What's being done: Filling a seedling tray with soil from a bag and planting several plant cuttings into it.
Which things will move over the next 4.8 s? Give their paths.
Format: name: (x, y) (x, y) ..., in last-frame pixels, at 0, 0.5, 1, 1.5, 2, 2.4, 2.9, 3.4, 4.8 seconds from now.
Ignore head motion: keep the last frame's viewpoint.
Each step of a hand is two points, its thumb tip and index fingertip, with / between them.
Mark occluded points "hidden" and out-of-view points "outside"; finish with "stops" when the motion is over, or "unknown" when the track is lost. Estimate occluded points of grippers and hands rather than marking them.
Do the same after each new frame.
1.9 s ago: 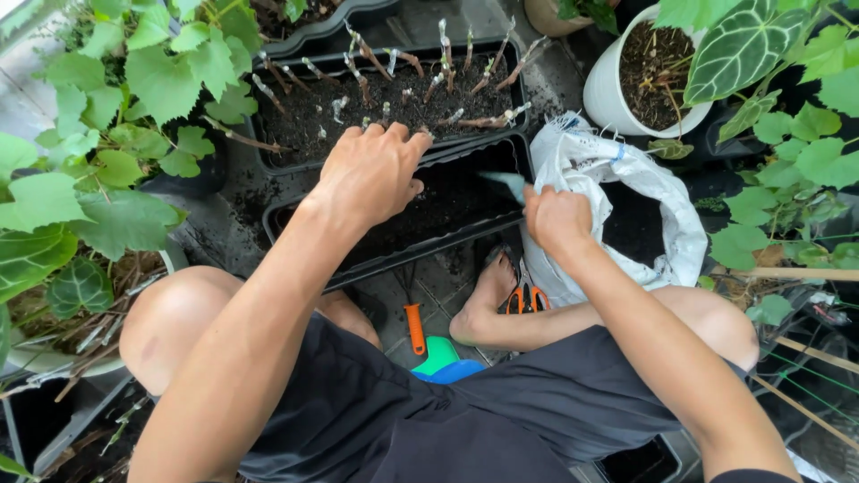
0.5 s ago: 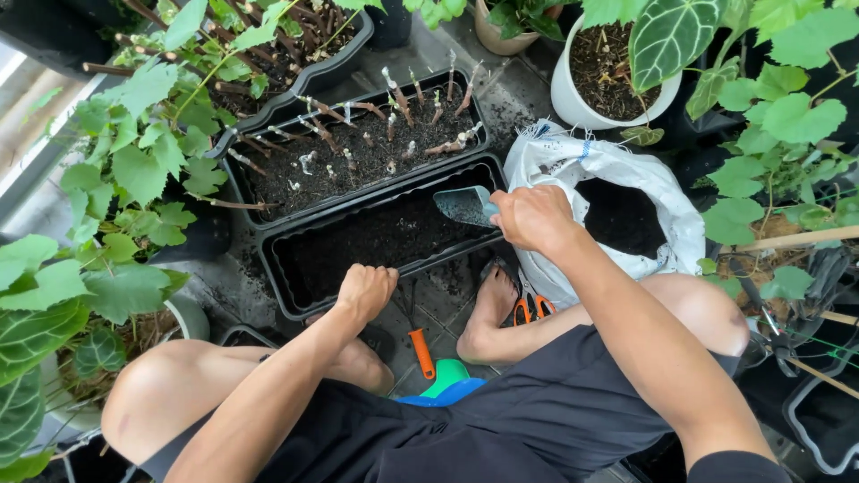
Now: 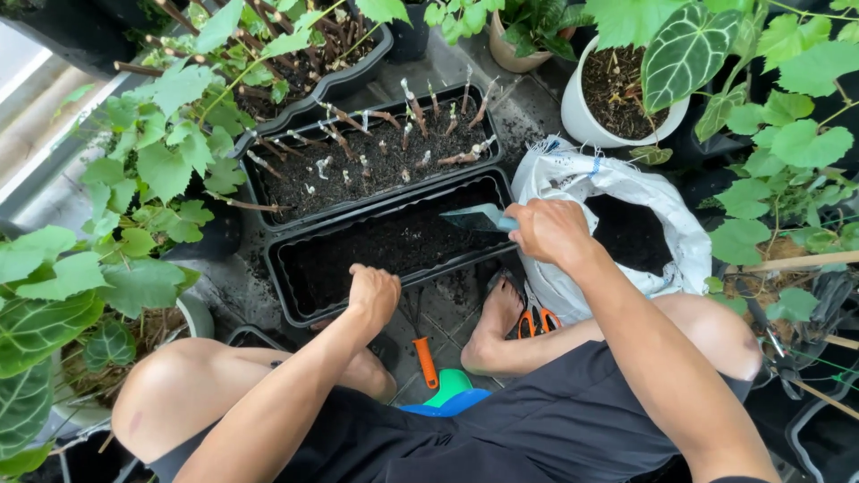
blue-gray garden trowel: (483, 217) (451, 244) (387, 252) (407, 240) (467, 223) (485, 231) (509, 215) (441, 235) (418, 237)
left hand: (385, 295)/(386, 286) (334, 225)/(330, 180) (354, 232)/(345, 186) (345, 238)/(338, 191) (352, 234)/(348, 187) (350, 239)/(346, 191) (353, 240)/(353, 193) (361, 239)/(362, 193) (370, 243)/(370, 198)
right hand: (513, 235)/(513, 219) (480, 258)/(476, 241) (406, 270)/(399, 251) (438, 260)/(428, 236) (509, 236)/(496, 221) (515, 242)/(512, 229) (545, 230)/(547, 213) (460, 234)/(466, 231) (439, 249)/(443, 238)

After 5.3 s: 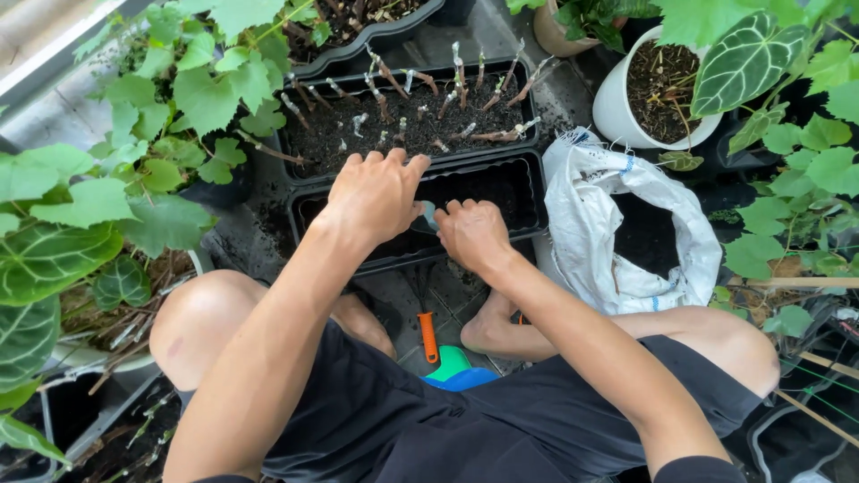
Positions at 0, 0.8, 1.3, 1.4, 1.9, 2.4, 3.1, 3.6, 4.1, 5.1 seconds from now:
blue-gray garden trowel: (427, 215) (380, 253) (453, 217) (498, 213) (742, 217) (706, 265) (666, 268) (650, 266) (645, 255) (650, 264)
thick brown wooden stick: hidden hidden hidden hidden hidden (688, 259) (688, 259) (667, 243) (424, 170) (327, 177)
left hand: (415, 209)/(418, 162) (416, 210)/(418, 163) (411, 212)/(414, 162) (410, 210)/(413, 161) (436, 222)/(449, 178) (583, 261)/(627, 243) (593, 288)/(616, 254) (648, 240)/(668, 230) (434, 168)/(421, 172) (310, 176)/(275, 172)
right hand: (442, 236)/(442, 218) (391, 250)/(392, 250) (487, 237)/(482, 214) (534, 233)/(532, 211) (774, 261)/(791, 236) (716, 302)/(720, 286) (677, 307)/(679, 288) (662, 299)/(661, 277) (660, 289)/(655, 271) (641, 263)/(634, 245)

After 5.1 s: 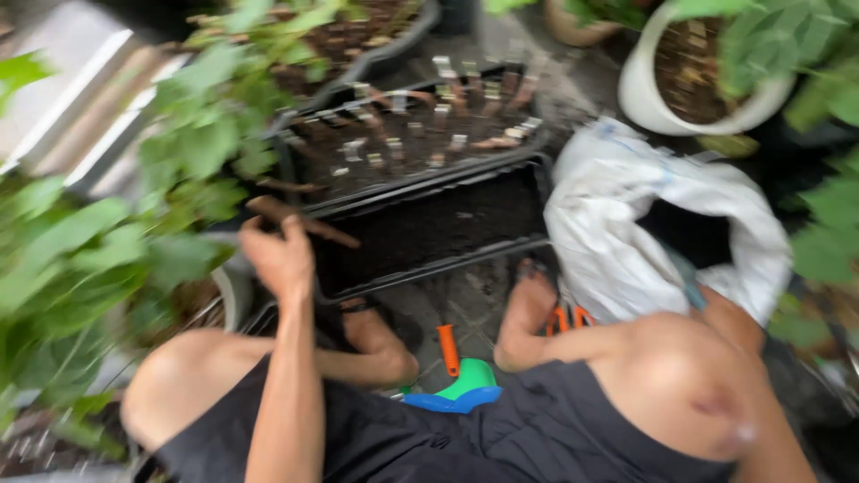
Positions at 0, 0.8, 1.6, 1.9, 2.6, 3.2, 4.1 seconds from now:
blue-gray garden trowel: (687, 279) (699, 295) (797, 273) (781, 238) (732, 234) (683, 222) (646, 223)
white woven soil bag: (667, 225) (670, 230) (711, 230) (686, 227) (696, 210) (705, 208) (704, 209)
left hand: (290, 223)/(261, 222) (599, 282)/(610, 274) (647, 284)/(645, 293) (673, 274)/(665, 261) (646, 241)/(631, 189) (638, 225)/(625, 192) (608, 237)/(630, 184)
right hand: (674, 279)/(669, 257) (740, 336)/(721, 319) (805, 331)/(824, 306) (783, 285)/(786, 269) (737, 271)/(739, 275) (687, 246)/(681, 242) (662, 236)/(652, 234)

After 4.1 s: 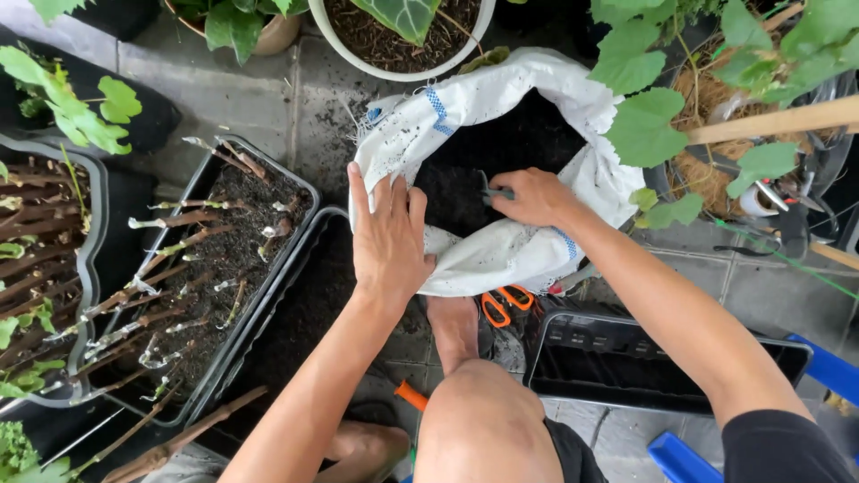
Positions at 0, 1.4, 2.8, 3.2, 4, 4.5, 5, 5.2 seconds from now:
blue-gray garden trowel: (472, 190) (288, 306) (494, 152) (484, 155) (463, 195) (493, 172) (517, 159) (503, 176)
white woven soil bag: (490, 174) (413, 270) (505, 165) (507, 164) (508, 172) (498, 166) (491, 177) (491, 177)
left hand: (431, 258)/(408, 195) (150, 444)/(114, 427) (438, 195)/(412, 144) (381, 188)/(410, 114) (414, 202)/(450, 130) (375, 199)/(396, 121) (375, 265)/(336, 206) (286, 334)/(232, 282)
right hand: (491, 199)/(489, 192) (325, 302)/(343, 293) (515, 168)/(519, 156) (499, 173)/(501, 163) (464, 203)/(463, 203) (528, 175)/(525, 180) (565, 162)/(562, 162) (556, 171)/(565, 190)

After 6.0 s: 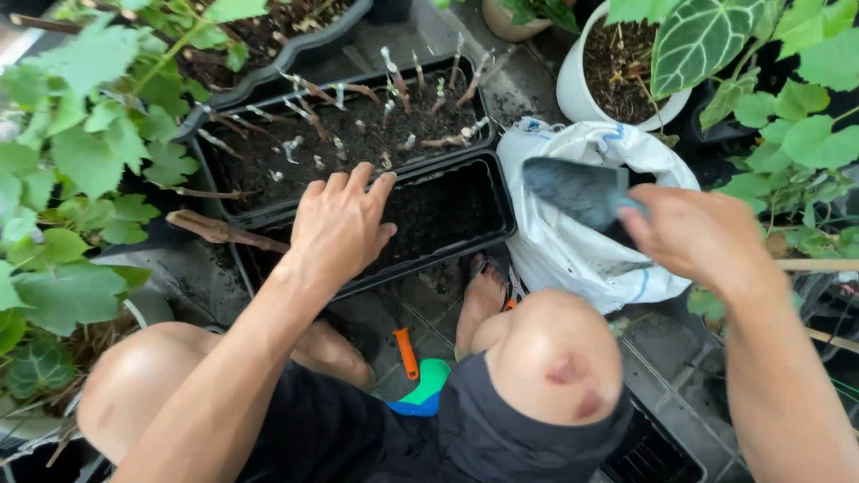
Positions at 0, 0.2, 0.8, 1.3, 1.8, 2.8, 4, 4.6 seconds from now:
blue-gray garden trowel: (587, 192) (682, 207) (680, 220) (626, 223) (595, 221) (595, 229) (666, 217) (437, 213)
white woven soil bag: (597, 217) (597, 217) (599, 213) (604, 213) (629, 209) (628, 210) (607, 220) (607, 220)
left hand: (390, 230)/(389, 170) (420, 228)/(430, 180) (562, 263)/(581, 253) (548, 265)/(569, 256) (579, 265)/(576, 220) (566, 267)/(561, 225) (497, 231)/(515, 188) (368, 230)/(363, 179)
right hand: (625, 210)/(632, 202) (725, 234)/(732, 243) (687, 252)/(688, 251) (643, 250)/(650, 254) (612, 239)/(609, 239) (599, 234)/(591, 229) (709, 249)/(697, 243) (465, 215)/(471, 205)

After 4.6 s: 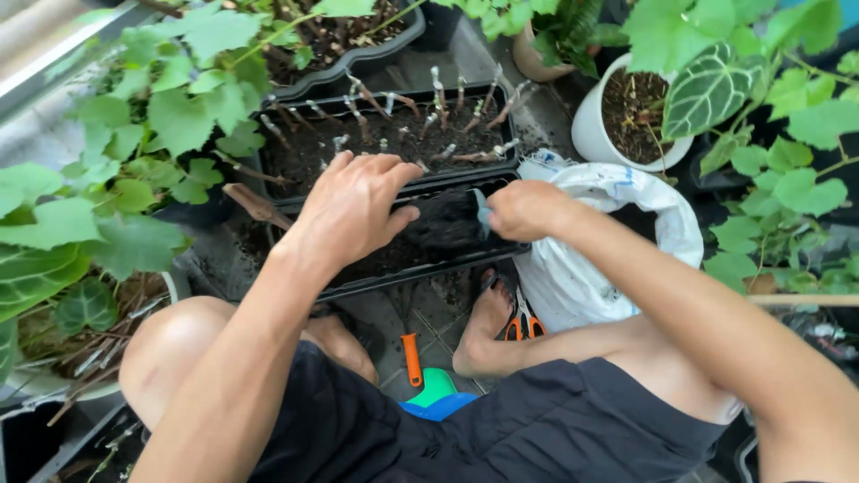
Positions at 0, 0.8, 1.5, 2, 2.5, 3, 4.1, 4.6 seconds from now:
blue-gray garden trowel: (463, 217) (443, 215) (454, 228) (510, 209) (522, 206) (684, 241) (572, 251) (572, 251)
thick brown wooden stick: (266, 211) (266, 211) (266, 211) (266, 211) (266, 211) (266, 211) (266, 211) (282, 224)
hand rake with orange handle: (409, 347) (409, 347) (409, 347) (409, 347) (409, 347) (409, 347) (408, 348) (456, 325)
left hand: (414, 215)/(416, 170) (398, 213)/(400, 172) (401, 216)/(405, 175) (397, 218)/(403, 175) (393, 216)/(399, 172) (364, 204)/(361, 157) (301, 201)/(298, 151) (272, 197)/(240, 191)
right hand: (490, 221)/(494, 215) (474, 226)/(484, 231) (484, 236)/(474, 229) (543, 229)/(543, 217) (560, 229)/(564, 216) (715, 256)/(738, 266) (397, 360)/(400, 350) (459, 338)/(456, 316)

